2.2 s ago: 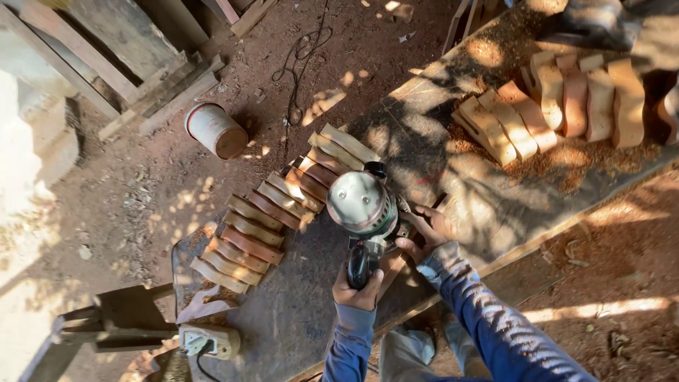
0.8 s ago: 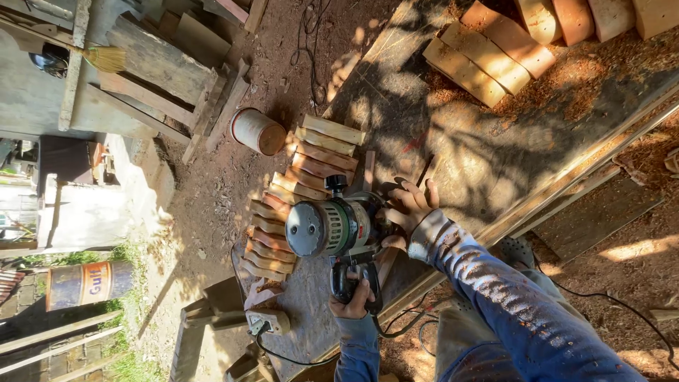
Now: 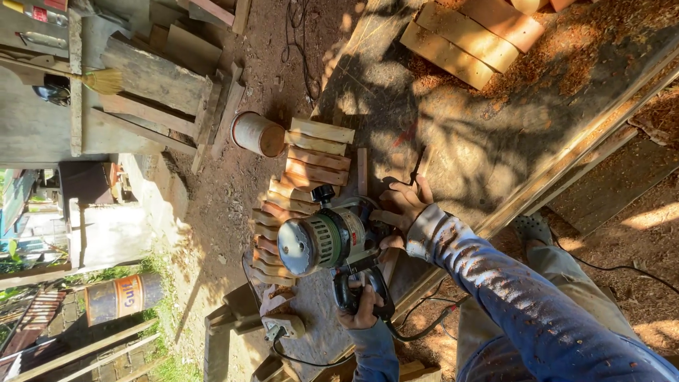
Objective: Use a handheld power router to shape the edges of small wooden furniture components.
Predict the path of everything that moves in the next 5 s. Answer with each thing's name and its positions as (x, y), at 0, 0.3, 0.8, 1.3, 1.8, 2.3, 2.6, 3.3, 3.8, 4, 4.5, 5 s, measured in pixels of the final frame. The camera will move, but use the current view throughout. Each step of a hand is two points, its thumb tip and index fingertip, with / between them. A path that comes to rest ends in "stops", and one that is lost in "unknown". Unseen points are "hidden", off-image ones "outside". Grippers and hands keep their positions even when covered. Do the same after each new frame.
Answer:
handheld power router: (329, 240) (329, 243) (328, 243) (327, 244) (332, 240) (340, 230) (340, 220) (348, 203) (354, 195) (359, 190) (362, 181) (364, 174)
left hand: (368, 291)/(360, 285) (369, 293)/(361, 286) (371, 293)/(363, 287) (371, 293)/(364, 287) (373, 293)/(364, 286) (377, 283)/(368, 278) (377, 277)/(368, 271) (375, 265)/(368, 257) (380, 259)/(372, 252) (381, 255)/(375, 247) (383, 248)/(378, 240) (382, 244)/(377, 233)
right hand: (382, 248)/(374, 215) (383, 250)/(376, 216) (383, 250)/(376, 217) (384, 250)/(377, 217) (386, 244)/(380, 215) (386, 228)/(388, 215) (386, 225)/(390, 213) (398, 217)/(395, 211) (408, 211)/(409, 204) (411, 211)/(413, 212) (419, 199)/(427, 204) (425, 193)/(432, 191)

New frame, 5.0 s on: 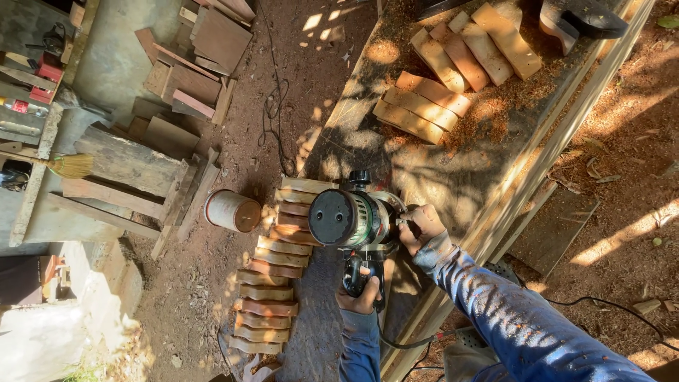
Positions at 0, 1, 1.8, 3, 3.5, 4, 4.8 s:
handheld power router: (350, 220) (347, 222) (345, 224) (338, 235) (334, 239) (328, 244) (324, 259)
reddish forked wooden piece: hidden hidden hidden hidden (401, 244) (396, 247) (387, 248)
left hand: (371, 282)/(366, 272) (368, 283)/(362, 275) (367, 285)/(360, 275) (361, 293)/(354, 285) (359, 296)/(351, 288) (357, 298)/(352, 290) (357, 312)/(347, 304)
right hand: (403, 226)/(408, 224) (403, 227)/(407, 218) (401, 227)/(404, 221) (395, 234)/(387, 229) (393, 240)/(380, 231) (388, 251)/(374, 228) (385, 263)/(371, 239)

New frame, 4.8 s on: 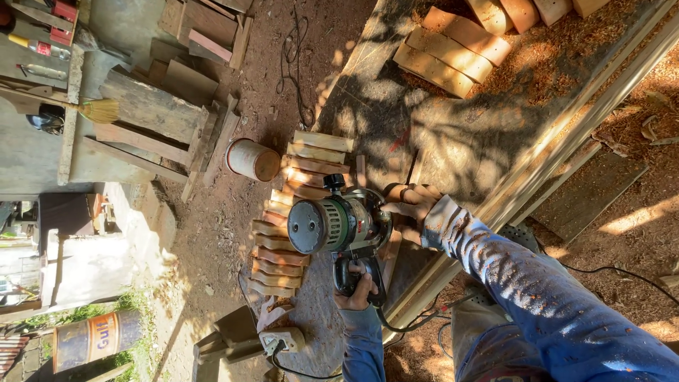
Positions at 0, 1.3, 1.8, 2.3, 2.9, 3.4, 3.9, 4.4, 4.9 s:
handheld power router: (334, 224) (332, 234) (319, 269) (305, 290) (310, 273) (303, 278) (302, 282) (293, 281) (300, 275)
reddish forked wooden piece: (401, 218) (397, 214) (393, 223) (406, 224) (390, 230) (390, 248) (403, 249) (416, 244) (425, 249)
left hand: (366, 277)/(357, 269) (364, 286)/(354, 276) (339, 322)/(330, 315) (308, 328)/(300, 312) (303, 299)/(295, 280) (290, 307)/(277, 286) (289, 310)/(284, 287) (287, 311)/(272, 279) (289, 304)/(277, 275)
right hand: (398, 234)/(385, 208) (401, 234)/(383, 212) (408, 234)/(395, 197) (419, 243)/(392, 207) (404, 255)/(391, 225) (379, 293)/(388, 251) (391, 280)/(395, 255) (397, 248)/(404, 232) (398, 230)/(410, 213)

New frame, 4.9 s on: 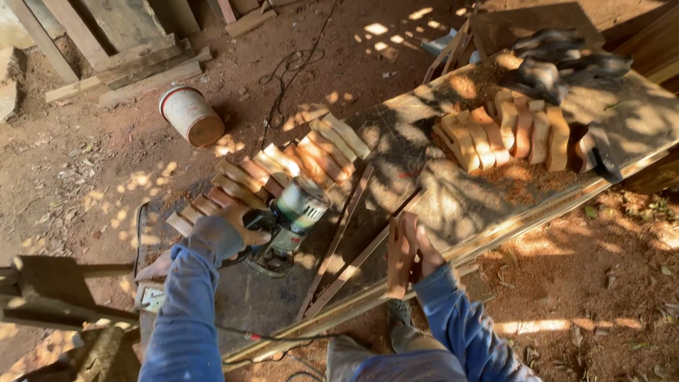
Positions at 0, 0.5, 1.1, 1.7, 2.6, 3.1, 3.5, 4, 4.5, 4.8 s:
handheld power router: (292, 221) (288, 225) (288, 210) (289, 217) (288, 201) (302, 214) (297, 216) (289, 224) (325, 208) (338, 208)
reddish forked wooden piece: (401, 255) (399, 258) (393, 150) (365, 139) stops
tan forked wooden piece: (457, 142) (457, 142) (457, 142) (457, 142) (422, 141) (394, 195) (370, 239) (365, 236) (375, 236) (379, 238)
left hand: (272, 240)/(256, 211) (260, 245)/(250, 217) (260, 239)/(257, 219) (261, 244)/(257, 230) (271, 235)/(256, 229) (284, 241)/(271, 237) (291, 244)/(275, 240) (309, 265)/(297, 261) (344, 251)/(335, 248) (351, 260)/(342, 255)
right hand: (414, 222)/(404, 222) (409, 237)/(400, 230) (407, 141)/(412, 133) (383, 114)/(397, 101) (424, 167)/(429, 139) (384, 214)/(385, 193) (379, 215)/(372, 217) (361, 246)/(373, 211) (371, 240)/(387, 208) (373, 235)/(384, 206)

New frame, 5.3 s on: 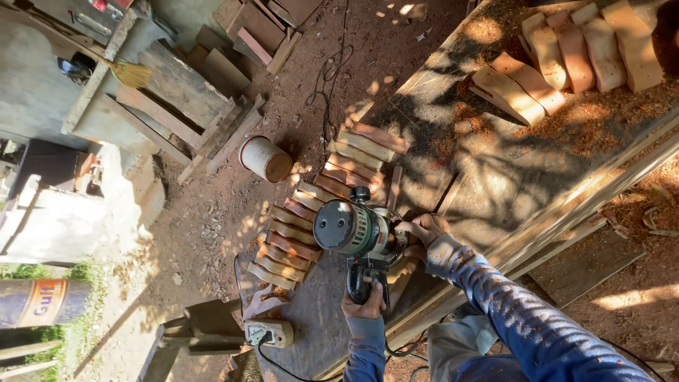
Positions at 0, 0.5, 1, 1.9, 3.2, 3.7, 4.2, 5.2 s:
handheld power router: (355, 230) (354, 228) (353, 228) (356, 223) (351, 232) (347, 237) (347, 245) (346, 260)
left hand: (377, 287)/(369, 281) (371, 286)/(363, 280) (373, 286)/(365, 279) (372, 281)/(365, 273) (373, 290)/(366, 283) (373, 296)/(364, 287) (372, 306)/(364, 295) (380, 318)/(372, 309)
right hand: (405, 251)/(397, 226) (407, 247)/(399, 228) (409, 240)/(403, 226) (416, 233)/(412, 225) (401, 245)/(401, 228) (399, 246)/(396, 233) (399, 256)/(399, 242) (387, 250)/(401, 222)

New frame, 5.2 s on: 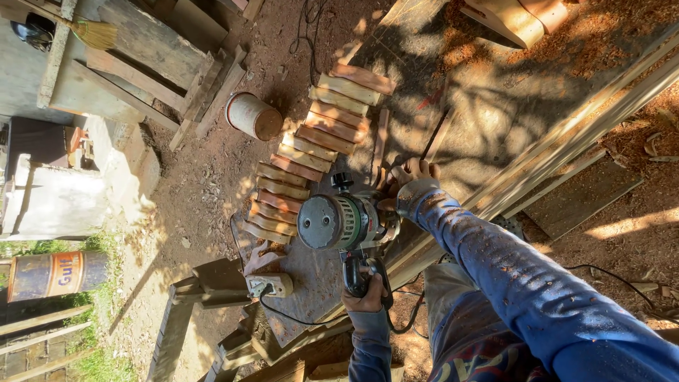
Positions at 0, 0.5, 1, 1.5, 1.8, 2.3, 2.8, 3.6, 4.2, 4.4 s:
handheld power router: (341, 223) (341, 230) (339, 236) (340, 239) (338, 240) (339, 242) (330, 235) (314, 262) (306, 278) (305, 276)
tan forked wooden piece: (388, 212) (391, 220) (389, 222) (390, 223) (389, 223) (390, 224) (385, 219) (370, 211) (369, 199) (366, 213)
left hand: (378, 277)/(370, 269) (384, 282)/(374, 275) (383, 286)/(372, 280) (385, 290)/(374, 281) (383, 291)/(372, 285) (385, 293)/(374, 286) (356, 292)/(344, 280) (328, 318)/(312, 304) (327, 333)/(314, 319) (325, 331)/(314, 318)
right hand: (382, 209)/(395, 179) (382, 213)/(397, 181) (378, 217)/(395, 183) (381, 219)/(393, 185) (381, 221)/(391, 184) (380, 224)/(392, 185) (380, 226)/(392, 188) (394, 186)/(379, 175) (372, 232)/(355, 222) (382, 243)/(356, 194)

